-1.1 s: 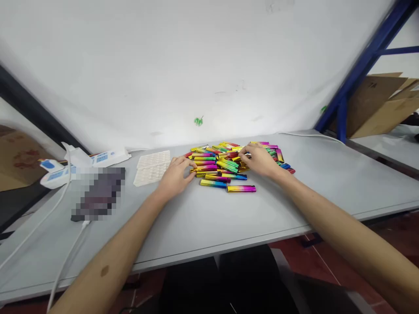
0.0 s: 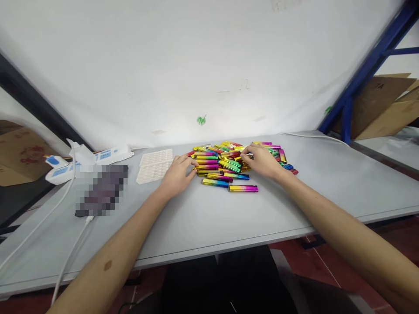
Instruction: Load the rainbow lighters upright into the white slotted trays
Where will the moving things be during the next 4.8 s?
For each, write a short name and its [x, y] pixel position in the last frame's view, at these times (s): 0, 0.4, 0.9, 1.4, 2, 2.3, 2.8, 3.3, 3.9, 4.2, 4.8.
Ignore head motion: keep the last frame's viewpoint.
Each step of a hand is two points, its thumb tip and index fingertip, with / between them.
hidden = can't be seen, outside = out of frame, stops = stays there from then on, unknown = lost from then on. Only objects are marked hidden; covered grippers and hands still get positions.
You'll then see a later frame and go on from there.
white slotted tray: [153, 173] [153, 173] [153, 173] [153, 173] [171, 186] [204, 206] [214, 199] [211, 202] stops
pink and gold lighter: hidden hidden hidden [218, 159] [241, 152] [244, 151] [248, 155] [246, 155] [245, 151] [230, 160] [191, 183]
left hand: [195, 169]/[197, 168] [194, 166]/[197, 165] [195, 161]/[198, 159] [205, 165]/[208, 162] [176, 206]/[176, 192] [208, 221]/[209, 216] [222, 213]/[217, 198] [187, 159]/[188, 162] [187, 162]/[188, 165] [192, 177]/[192, 178] [196, 194]/[192, 188]
right hand: [242, 154]/[243, 160] [242, 154]/[243, 160] [228, 162]/[225, 158] [225, 162]/[222, 158] [237, 152]/[233, 153] [241, 140]/[238, 156] [246, 144]/[249, 159] [245, 142]/[248, 159] [245, 139]/[241, 153] [226, 160]/[230, 160] [185, 188]/[196, 181]

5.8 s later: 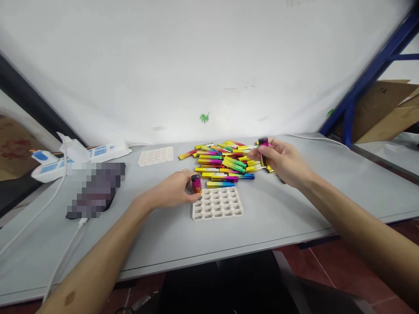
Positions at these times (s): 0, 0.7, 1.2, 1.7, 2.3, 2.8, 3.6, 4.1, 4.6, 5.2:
pink and gold lighter: [265, 154] [250, 161] [246, 162] [253, 161] [252, 162] [234, 167] [208, 185] stops
pink and gold lighter: hidden hidden hidden hidden hidden hidden hidden [224, 178] [227, 179] [248, 166]
left hand: [201, 194]/[196, 191] [207, 196]/[202, 192] [208, 196]/[202, 192] [208, 196]/[204, 192] [208, 196]/[204, 192] [209, 196]/[206, 192] stops
right hand: [258, 147]/[259, 149] [248, 142]/[246, 166] [240, 149]/[243, 159] [250, 147]/[255, 164] [247, 148]/[252, 166] [232, 161]/[235, 167] [213, 183]/[213, 183] [234, 179]/[234, 177] [236, 180]/[235, 178] [242, 150]/[233, 152]

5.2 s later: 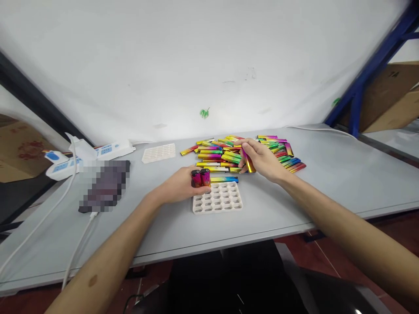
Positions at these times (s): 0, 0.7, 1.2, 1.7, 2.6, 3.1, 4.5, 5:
pink and gold lighter: [247, 159] [252, 149] [256, 150] [251, 153] [219, 174] [212, 176] stops
blue and gold lighter: [224, 179] [224, 179] [224, 179] [224, 179] [225, 175] [225, 174] [242, 153] [249, 152]
right hand: [241, 143]/[233, 146] [249, 131]/[249, 155] [252, 133]/[257, 154] [246, 140]/[253, 157] [217, 174]/[222, 169] [229, 169]/[230, 173] [235, 146]/[240, 155] [245, 137]/[252, 158]

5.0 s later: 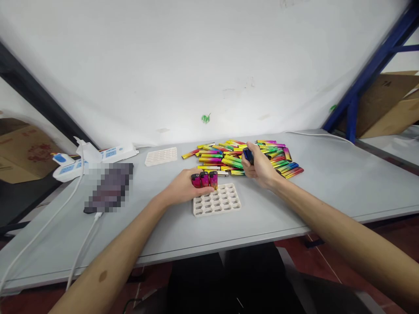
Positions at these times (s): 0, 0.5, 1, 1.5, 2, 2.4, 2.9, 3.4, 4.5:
blue and gold lighter: [249, 157] [252, 155] [243, 159] [223, 176] stops
blue and gold lighter: hidden hidden hidden hidden [240, 173] [242, 174] [244, 175] [242, 166] [251, 157]
left hand: [215, 190]/[208, 186] [215, 190]/[207, 186] [215, 190]/[208, 186] [215, 190]/[208, 185] [215, 190]/[208, 184] [212, 188]/[203, 183] [211, 189]/[202, 184] [208, 191]/[197, 186] [211, 189]/[199, 186]
right hand: [245, 142]/[251, 163] [247, 141]/[254, 162] [242, 145]/[237, 163] [222, 176]/[225, 169] [239, 155]/[241, 166] [241, 178]/[242, 174] [247, 179]/[249, 174] [240, 166]/[241, 164] [249, 141]/[252, 165]

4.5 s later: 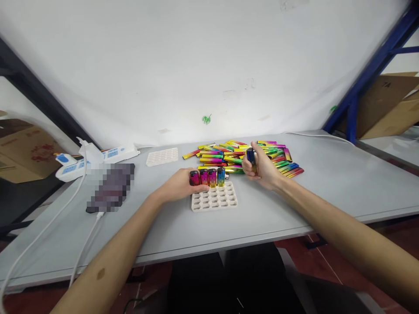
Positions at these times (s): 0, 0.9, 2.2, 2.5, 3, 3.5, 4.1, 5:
white slotted tray: [214, 196] [214, 196] [214, 196] [214, 196] [224, 193] stops
blue and gold lighter: [251, 158] [252, 159] [239, 173] stops
green and gold lighter: hidden hidden [242, 171] [241, 158] [253, 154] [259, 155] [256, 153] [209, 180]
left hand: [212, 189]/[199, 186] [212, 189]/[199, 186] [207, 191]/[201, 185] [203, 189]/[197, 186] [213, 186]/[204, 184] [214, 192]/[202, 187] [214, 195]/[201, 187] [214, 196]/[206, 187]
right hand: [249, 142]/[252, 165] [248, 146]/[251, 165] [240, 175]/[240, 170] [240, 157]/[244, 158] [250, 143]/[249, 156] [255, 143]/[261, 160] [257, 136]/[254, 158] [207, 180]/[210, 175]

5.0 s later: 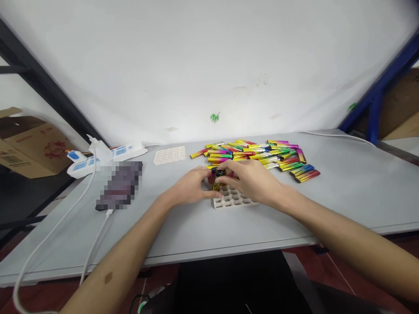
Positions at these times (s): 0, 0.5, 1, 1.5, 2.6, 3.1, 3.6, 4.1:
green and gold lighter: hidden hidden hidden [249, 162] [263, 151] [264, 152] [265, 153] [268, 143]
right hand: [216, 180]/[219, 174] [221, 177]/[225, 175] [226, 176]/[219, 169] [253, 166]/[251, 161] [262, 136]/[264, 156] [263, 140]/[268, 158] [265, 137]/[265, 158] [270, 133]/[270, 133]

